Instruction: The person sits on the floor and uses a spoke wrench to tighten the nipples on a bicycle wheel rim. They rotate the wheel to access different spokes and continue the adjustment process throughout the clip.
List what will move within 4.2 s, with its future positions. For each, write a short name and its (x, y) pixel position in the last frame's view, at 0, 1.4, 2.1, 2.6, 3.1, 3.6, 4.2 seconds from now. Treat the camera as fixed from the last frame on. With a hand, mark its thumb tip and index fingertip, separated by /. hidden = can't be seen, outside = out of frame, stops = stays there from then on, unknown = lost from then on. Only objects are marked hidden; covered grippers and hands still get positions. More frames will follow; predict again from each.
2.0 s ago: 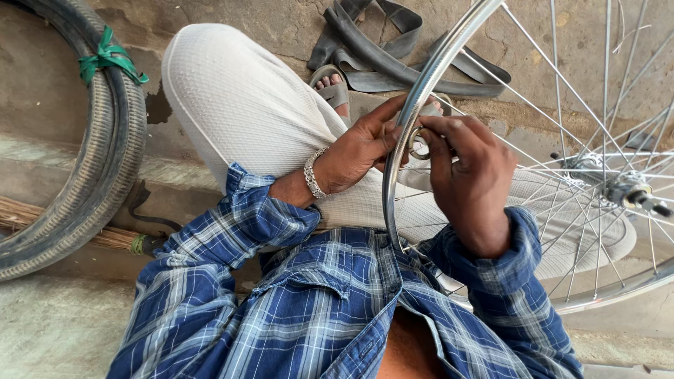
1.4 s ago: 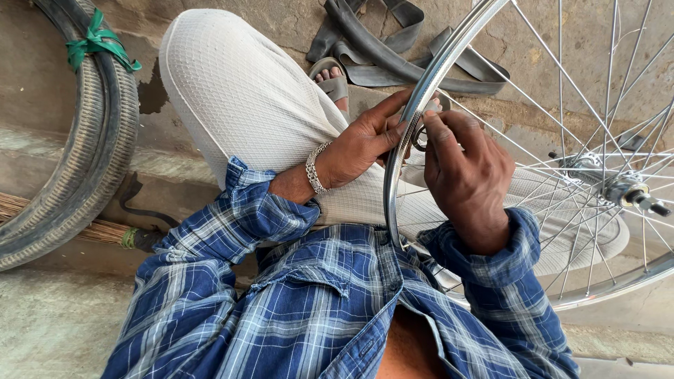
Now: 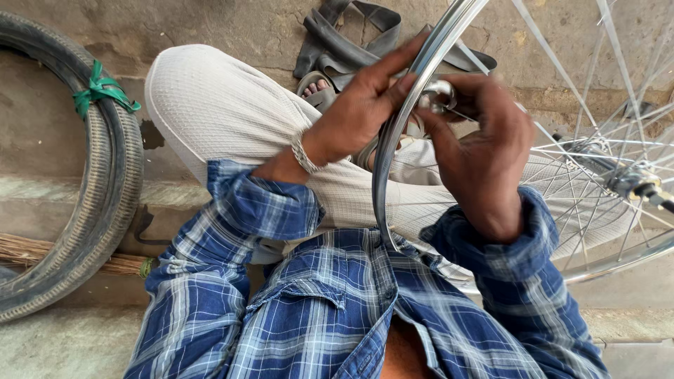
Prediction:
silver spoked bicycle wheel rim: (600, 166) (613, 173) (606, 172) (603, 171) (604, 169) (607, 164) (616, 161)
round metal spoke wrench: (437, 96) (450, 94) (453, 80) (467, 64) (431, 109) (424, 114) (465, 55)
left hand: (415, 88)/(428, 36) (435, 78)/(451, 32) (426, 68)/(449, 17) (426, 76)/(440, 27) (415, 82)/(429, 32) (415, 90)/(430, 35) (412, 125)/(428, 57)
right hand: (418, 103)/(443, 82) (429, 117)/(447, 64) (444, 94)/(466, 68) (478, 67)/(480, 61) (443, 111)/(444, 100) (428, 122)/(442, 126) (443, 81)/(471, 92)

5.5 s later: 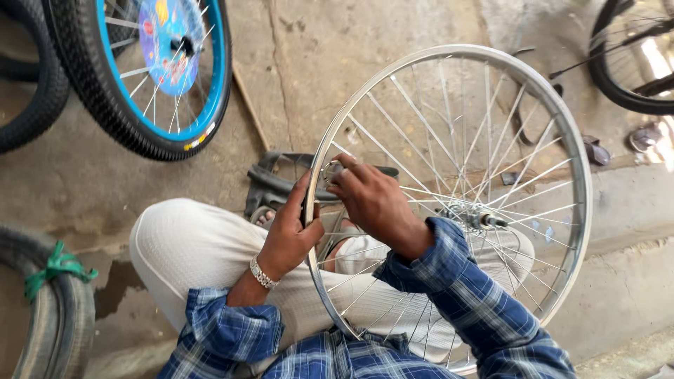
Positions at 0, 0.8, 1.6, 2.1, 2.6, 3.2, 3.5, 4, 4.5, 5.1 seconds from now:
silver spoked bicycle wheel rim: (458, 208) (455, 210) (445, 214) (445, 214) (448, 215) (450, 213) (457, 215) (461, 218) (478, 210) (483, 227)
round metal spoke wrench: (331, 174) (336, 171) (328, 193) (326, 198) (326, 205) (319, 207) (320, 206) (320, 208) (335, 182) (346, 163)
left hand: (318, 225)/(310, 171) (320, 230)/(315, 176) (315, 221)/(310, 179) (323, 225)/(311, 166) (325, 227)/(311, 166) (311, 228)/(305, 176) (308, 228)/(302, 177) (321, 221)/(306, 177) (335, 210)/(319, 181) (340, 193)/(334, 159)
right hand: (331, 193)/(340, 182) (338, 197)/(343, 182) (325, 214)/(324, 190) (327, 204)/(328, 196) (323, 195)/(322, 194) (320, 204)/(318, 200) (315, 218)/(323, 198) (320, 214)/(329, 204) (331, 187)/(341, 184) (341, 175)/(349, 166)

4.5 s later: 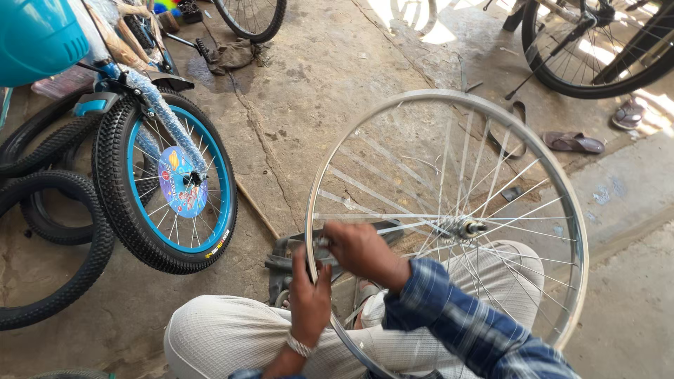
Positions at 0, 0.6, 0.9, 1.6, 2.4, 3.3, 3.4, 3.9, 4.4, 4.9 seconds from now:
silver spoked bicycle wheel rim: (453, 228) (460, 242) (457, 247) (445, 246) (446, 245) (440, 244) (431, 244) (424, 245) (444, 236) (450, 238)
round metal spoke wrench: (322, 241) (324, 222) (323, 226) (317, 241) (320, 252) (325, 248) (317, 250) (318, 252) (318, 248) (326, 247)
left hand: (330, 266)/(311, 244) (329, 248)/(316, 222) (325, 251)/(313, 229) (315, 253)/(304, 236) (315, 256)/(303, 253) (315, 258)/(303, 248) (312, 260)/(299, 249) (317, 263)/(302, 253) (311, 254)/(304, 248) (315, 248)/(307, 247)
right hand: (320, 246)/(328, 241) (322, 233)/(328, 224) (320, 236)/(329, 228) (322, 245)/(322, 235) (318, 251)/(320, 248) (321, 250)/(321, 240) (321, 249)/(321, 243) (320, 251)/(320, 244) (322, 253)/(330, 253) (323, 261)/(323, 250)

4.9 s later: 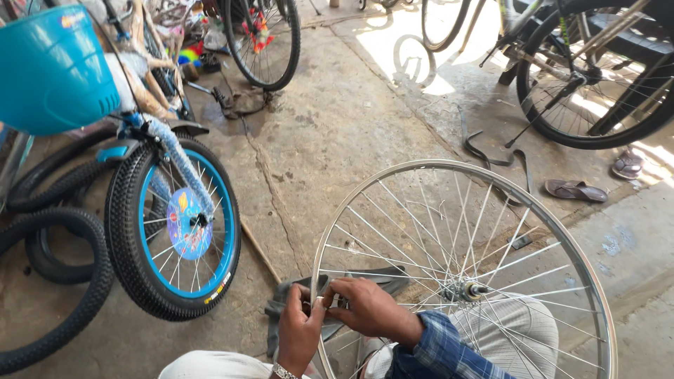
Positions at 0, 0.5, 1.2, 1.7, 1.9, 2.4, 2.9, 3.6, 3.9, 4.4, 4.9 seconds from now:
silver spoked bicycle wheel rim: (461, 292) (461, 293) (462, 297) (452, 292) (448, 301) (410, 290) (409, 292) (429, 301) (434, 303) (436, 300) (440, 302)
round metal spoke wrench: (333, 300) (332, 304) (333, 303) (326, 306) (325, 307) (318, 300) (324, 301) (324, 307) (320, 309) (321, 310) (326, 315)
left hand: (321, 300)/(312, 298) (320, 302)/(311, 302) (321, 304)/(313, 305) (318, 310)/(309, 308) (319, 311)/(308, 305) (311, 312)/(296, 301) (313, 315)/(299, 302) (315, 318)/(300, 309) (312, 324)/(299, 313) (304, 321)/(301, 314) (314, 324)/(303, 316)
right hand: (330, 315)/(329, 303) (330, 323)/(324, 297) (329, 324)/(320, 296) (324, 320)/(317, 294) (323, 320)/(315, 293) (319, 307)/(312, 292) (323, 302)/(327, 295) (321, 317)/(324, 303) (322, 314)/(324, 317) (316, 326)/(313, 299) (323, 329)/(332, 317)

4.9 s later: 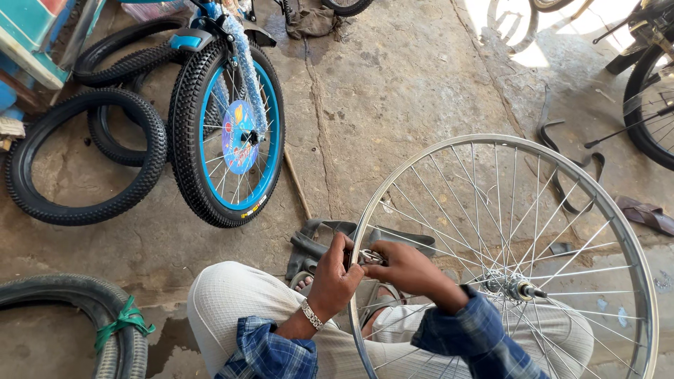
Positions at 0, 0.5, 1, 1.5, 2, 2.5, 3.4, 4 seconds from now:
silver spoked bicycle wheel rim: (505, 284) (508, 283) (506, 279) (503, 275) (505, 279) (507, 281) (509, 280) (492, 276)
round metal spoke wrench: (370, 258) (372, 252) (367, 251) (367, 253) (366, 254) (368, 254) (374, 248) (376, 233)
left hand: (360, 264)/(350, 253) (356, 261)/(352, 250) (356, 261)/(351, 250) (354, 260)/(350, 248) (354, 262)/(347, 247) (356, 264)/(351, 248) (364, 269)/(355, 241) (359, 275)/(349, 232)
right hand: (364, 270)/(374, 262) (365, 261)/(377, 249) (369, 258)/(373, 254) (367, 266)/(375, 265) (362, 261)/(370, 249) (371, 258)/(370, 244) (369, 252)/(373, 234) (381, 230)/(381, 227)

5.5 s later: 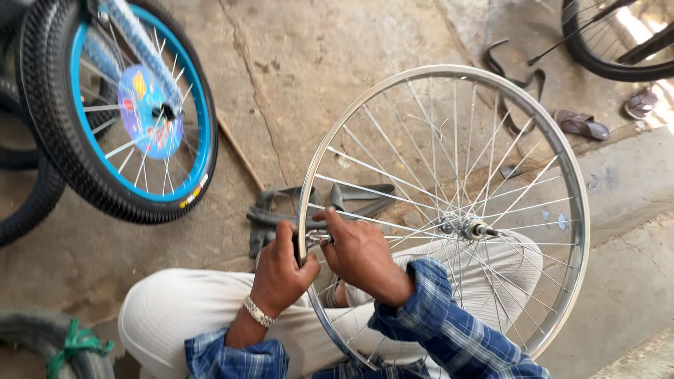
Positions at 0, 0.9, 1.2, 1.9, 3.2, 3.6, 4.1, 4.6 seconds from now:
silver spoked bicycle wheel rim: (455, 224) (455, 230) (455, 231) (456, 231) (458, 231) (470, 232) (481, 233) (475, 236)
round metal spoke wrench: (318, 238) (318, 242) (319, 239) (316, 240) (319, 239) (332, 234) (348, 185) (340, 180)
left hand: (314, 254)/(296, 235) (311, 257)/(295, 239) (313, 259)/(297, 240) (312, 261)/(296, 240) (313, 259)/(299, 239) (339, 278)/(315, 244) (338, 238)/(322, 189) (326, 236)/(314, 220)
right hand: (324, 245)/(319, 215) (316, 247)/(313, 224) (316, 250)/(318, 228) (315, 250)/(323, 246) (314, 253)/(317, 226) (322, 247)/(332, 221) (340, 193)/(353, 170) (343, 182)/(349, 181)

